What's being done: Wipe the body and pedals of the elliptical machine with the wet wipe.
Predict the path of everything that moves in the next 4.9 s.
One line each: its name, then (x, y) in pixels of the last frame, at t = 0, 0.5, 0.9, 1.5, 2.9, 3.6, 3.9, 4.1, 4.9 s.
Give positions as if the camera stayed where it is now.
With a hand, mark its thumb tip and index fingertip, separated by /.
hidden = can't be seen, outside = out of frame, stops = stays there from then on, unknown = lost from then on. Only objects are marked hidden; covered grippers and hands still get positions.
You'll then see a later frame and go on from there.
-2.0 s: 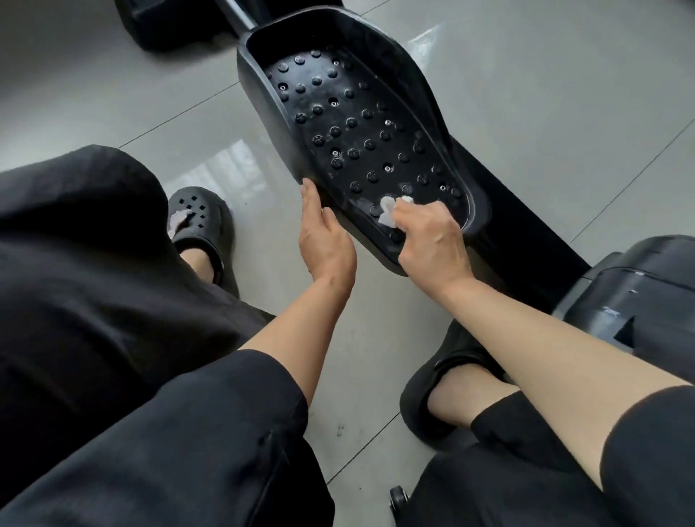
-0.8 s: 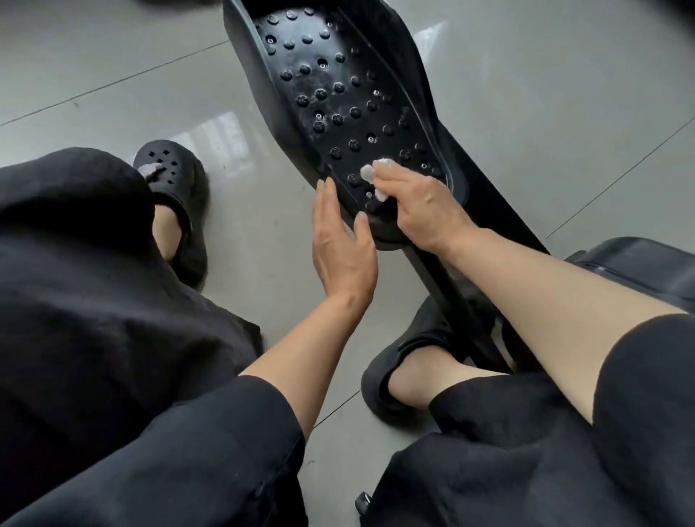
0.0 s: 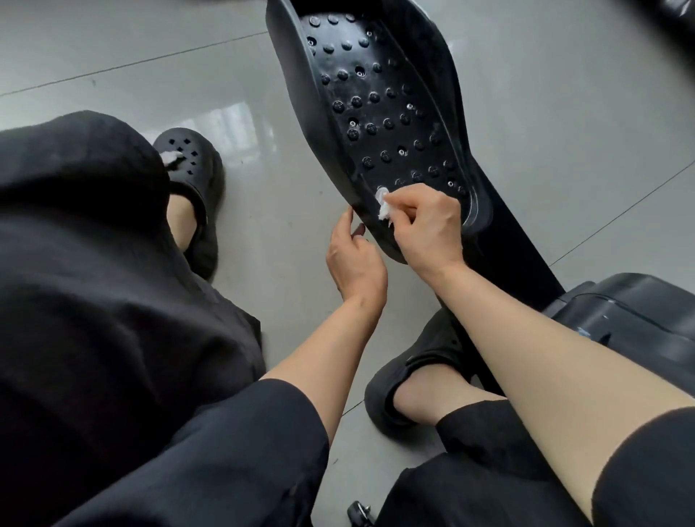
white wet wipe: (383, 203) (378, 214) (373, 209) (476, 267) (475, 204) (475, 257) (446, 304) (414, 311) (468, 351)
left hand: (352, 243)/(351, 205) (334, 219)/(339, 192) (346, 228)/(355, 194) (395, 296)/(388, 264) (422, 239)/(421, 261) (422, 266)/(410, 275) (451, 309)/(447, 305) (412, 313)/(409, 302) (463, 360)/(476, 379)
right hand: (387, 199)/(382, 206) (375, 211)/(377, 204) (369, 206)/(374, 204) (481, 273)/(477, 263) (479, 201)/(475, 214) (471, 252)/(468, 259) (447, 315)/(444, 304) (477, 330)/(477, 315) (473, 331)/(478, 316)

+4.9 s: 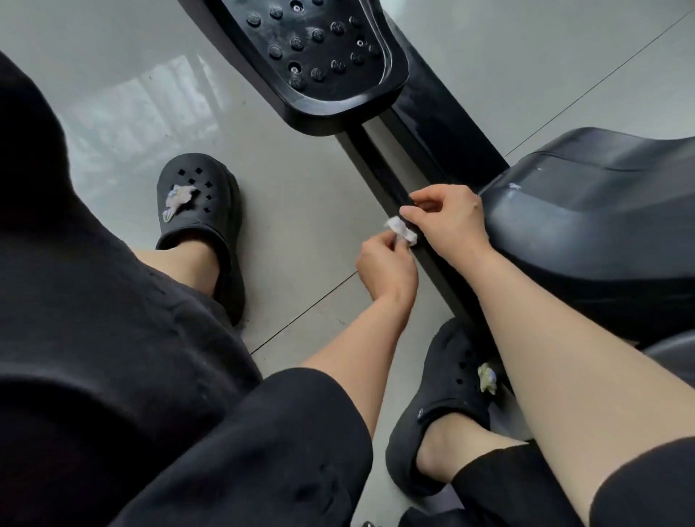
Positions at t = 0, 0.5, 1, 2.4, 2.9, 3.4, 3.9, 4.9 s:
white wet wipe: (401, 230) (430, 253) (427, 230) (449, 275) (483, 313) (448, 296) (501, 350) (683, 434)
left hand: (398, 242)/(410, 256) (429, 261)/(435, 254) (374, 256)/(376, 236) (427, 285)/(429, 252) (473, 307)/(478, 298) (441, 302)/(437, 285) (492, 349)/(496, 350) (671, 436)/(683, 440)
right hand: (403, 207)/(410, 195) (426, 241)/(428, 221) (425, 228)/(428, 210) (451, 273)/(458, 259) (474, 330)/(473, 307) (529, 325)/(515, 314) (558, 407)/(549, 385) outside

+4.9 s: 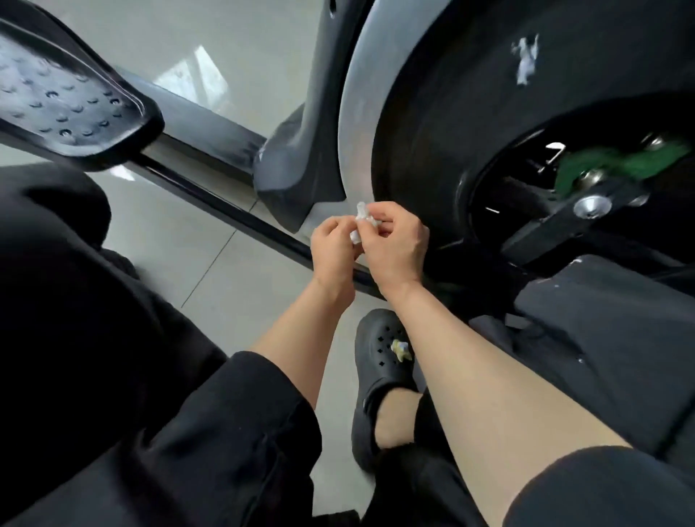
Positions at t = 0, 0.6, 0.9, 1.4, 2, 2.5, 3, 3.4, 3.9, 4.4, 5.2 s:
white wet wipe: (363, 222) outside outside outside outside outside outside outside outside outside outside
left hand: (361, 227)/(368, 226) outside outside outside outside outside outside outside outside outside outside
right hand: (364, 216)/(363, 206) outside outside outside outside outside outside outside outside outside outside

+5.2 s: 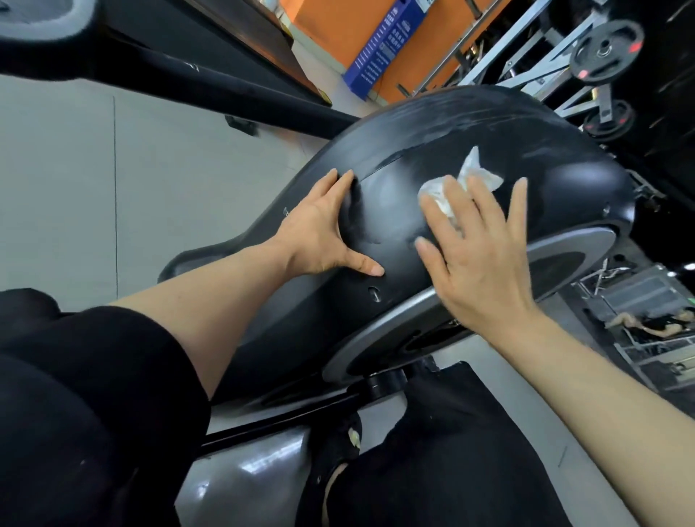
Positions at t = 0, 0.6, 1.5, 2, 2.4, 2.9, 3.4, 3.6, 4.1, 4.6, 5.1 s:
white wet wipe: (460, 187) (507, 110) (402, 107) (393, 96) (398, 102) (361, 158) (326, 137) (309, 154) (277, 198) (292, 181) (288, 180)
left hand: (382, 272)/(348, 169) (384, 174)/(351, 139) (361, 147)/(363, 121) (329, 158)/(333, 138) (323, 179)/(316, 173) (310, 208)/(307, 176) (285, 213)/(281, 193) (265, 218)/(272, 211) (255, 239)/(261, 223) (258, 257)/(261, 230) (261, 277)/(260, 240)
right hand: (425, 230)/(433, 195) (478, 125)/(490, 102) (393, 141)/(383, 125) (383, 127)/(377, 102) (378, 136)/(381, 111) (353, 213)/(359, 182) (319, 167)/(324, 154) (295, 194)/(313, 180) (274, 232)/(272, 208) (280, 224)/(282, 186) (281, 214)/(286, 185)

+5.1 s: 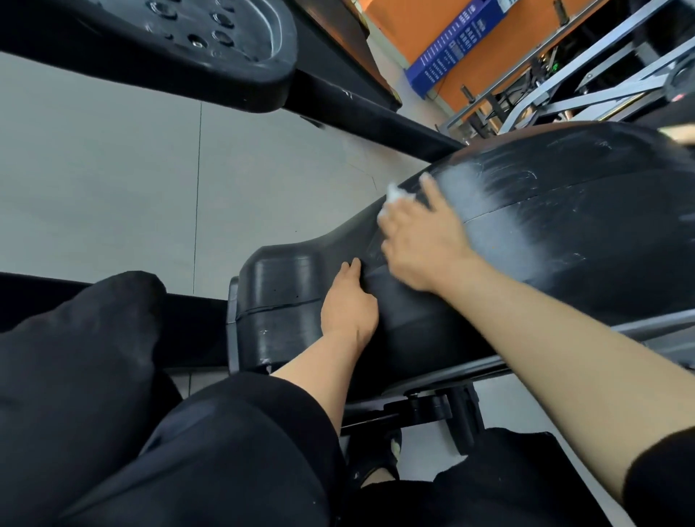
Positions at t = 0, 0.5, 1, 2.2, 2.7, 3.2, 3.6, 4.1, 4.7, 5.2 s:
white wet wipe: (395, 199) (442, 211) (450, 269) (542, 270) (465, 261) (514, 163) (425, 198) (405, 200) (493, 214) (415, 303)
left hand: (352, 293)/(351, 253) (358, 301)/(357, 260) (397, 314)/(393, 271) (515, 257)/(526, 252) (410, 281)/(402, 237) (385, 266)/(367, 226) (363, 288)/(346, 262) (367, 290)/(350, 260) (376, 314)/(358, 278) (378, 336)/(364, 295)
right hand: (385, 234)/(389, 202) (422, 265)/(436, 223) (469, 311)/(437, 284) (577, 271)/(551, 237) (456, 308)/(463, 278) (471, 195)/(507, 175) (422, 256)/(430, 226) (397, 227)/(391, 199) (484, 261)/(479, 216) (426, 341)/(411, 311)

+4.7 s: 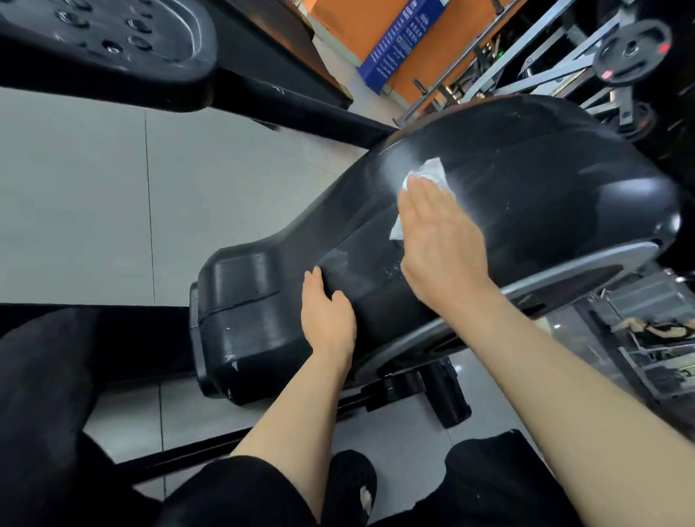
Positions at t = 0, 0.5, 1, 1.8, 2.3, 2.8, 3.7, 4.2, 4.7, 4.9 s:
white wet wipe: (421, 187) (364, 280) (357, 269) (283, 326) (262, 342) (212, 379) (237, 324) (228, 318) (229, 304) (233, 320)
left hand: (331, 296)/(312, 264) (335, 316)/(319, 280) (308, 342)/(298, 305) (269, 348)/(260, 320) (261, 374)/(256, 344) (239, 393)/(232, 366) (238, 387)/(240, 334) (229, 383)/(242, 327) (237, 343)/(244, 317) (234, 371)/(248, 332)
right hand: (418, 230)/(412, 191) (378, 314)/(362, 288) (366, 304)/(356, 275) (293, 333)/(284, 334) (302, 355)/(294, 339) (297, 365)/(296, 342) (286, 361)/(285, 341) (284, 360)/(283, 335) (276, 360)/(274, 337) (273, 362)/(270, 338)

